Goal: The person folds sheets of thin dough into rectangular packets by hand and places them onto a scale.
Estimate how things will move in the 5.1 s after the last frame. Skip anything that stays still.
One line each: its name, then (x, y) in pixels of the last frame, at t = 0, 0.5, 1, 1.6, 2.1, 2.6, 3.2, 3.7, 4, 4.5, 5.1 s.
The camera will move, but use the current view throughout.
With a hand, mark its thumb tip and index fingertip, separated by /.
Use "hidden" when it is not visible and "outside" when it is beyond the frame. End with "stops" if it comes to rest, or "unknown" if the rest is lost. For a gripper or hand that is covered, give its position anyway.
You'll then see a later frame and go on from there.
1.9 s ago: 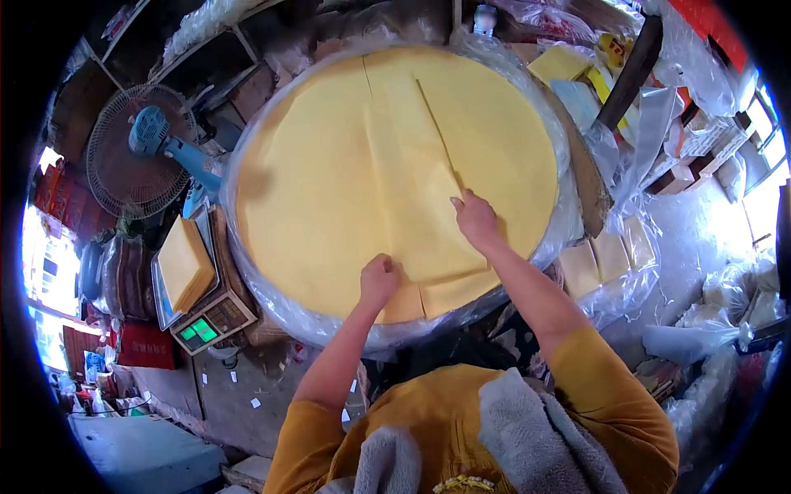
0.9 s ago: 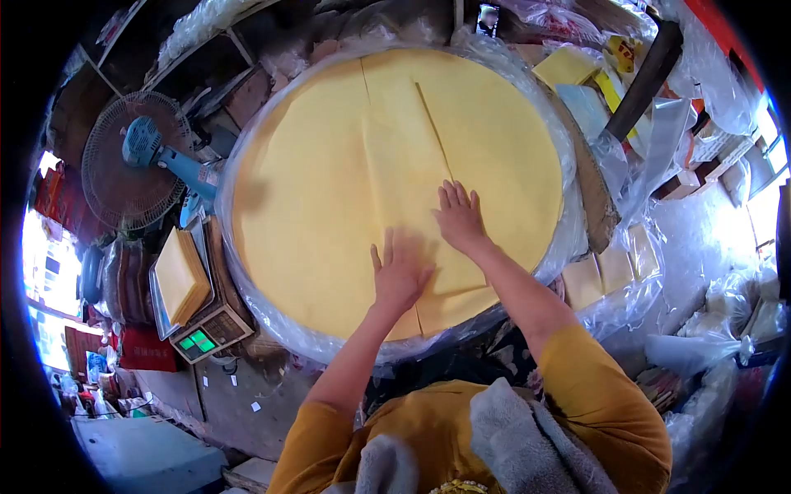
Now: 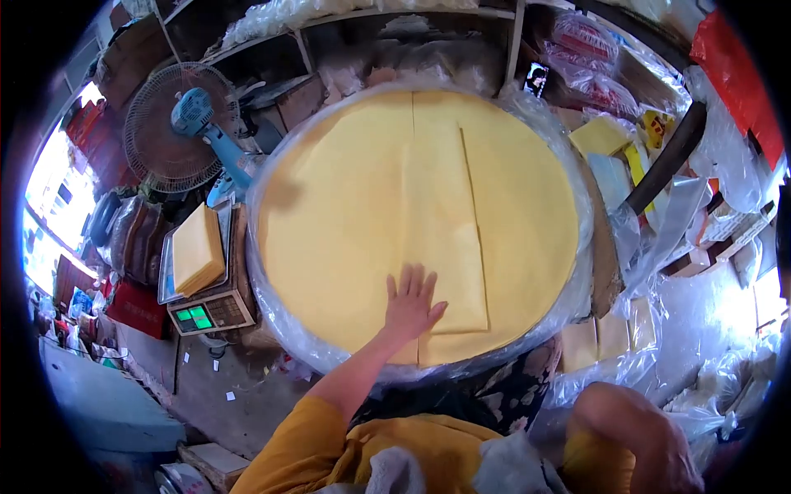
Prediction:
folded yellow dough sheet: (441, 225) (442, 222) (443, 210) (442, 256) (439, 263) (444, 262) (447, 265) (445, 285) (443, 254) stops
left hand: (444, 304)/(432, 273) (418, 237)/(411, 218) (410, 191)/(404, 193) (395, 249)/(398, 228) (414, 275)/(411, 252) (420, 283)/(414, 268) (408, 318)/(428, 299) (400, 311)/(407, 292) (406, 270)/(399, 265) (442, 255)/(432, 229) (433, 255)/(419, 227)
right hand: outside (569, 200)/(557, 183) (469, 194)/(471, 191) (490, 220)/(492, 221) (472, 273)/(483, 257) (460, 282)/(460, 257) (486, 291)/(469, 277) (485, 297)/(475, 287) (481, 265)/(488, 267) (469, 251)/(481, 224) (452, 252)/(457, 228)

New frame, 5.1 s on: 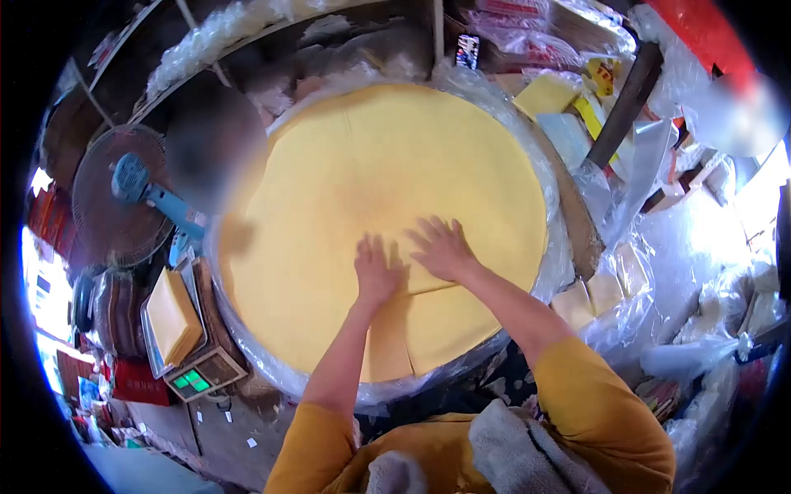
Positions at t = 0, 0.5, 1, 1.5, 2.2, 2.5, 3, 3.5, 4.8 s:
folded yellow dough sheet: (410, 259) (362, 316) (268, 328) (242, 328) (162, 321) (165, 316) stops
half-round yellow dough sheet: (457, 198) (457, 198) (457, 198) (457, 198) (457, 198) (457, 198) (457, 198) (457, 198) (455, 231)
left hand: (399, 262)/(377, 236) (358, 357)/(336, 328) (271, 367)/(252, 344) (239, 372)/(247, 349) (154, 339)/(141, 325) (158, 337)/(146, 325) (272, 347)/(265, 330) (374, 397)/(382, 390) (415, 371)/(414, 362)
right hand: (417, 254)/(416, 228) (385, 309)/(384, 294) (276, 319)/(275, 304) (255, 323)/(250, 313) (363, 329)/(349, 314) (434, 331)/(424, 317) (453, 338)/(455, 334) (435, 360)/(422, 349) (448, 346)/(455, 342)

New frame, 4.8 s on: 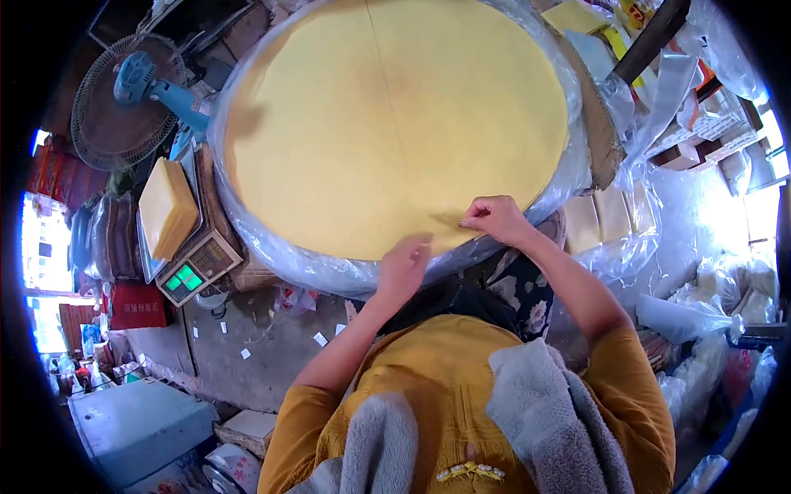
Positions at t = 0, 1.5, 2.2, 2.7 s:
half-round yellow dough sheet: (476, 114) (484, 91) (482, 70) (489, 54)
left hand: (426, 248)/(426, 239) (447, 230)/(439, 221) (463, 219)/(456, 187) (499, 168)/(490, 139)
right hand: (464, 222)/(470, 220) (458, 146)/(467, 144) (534, 50)/(533, 55) (560, 22)/(563, 32)

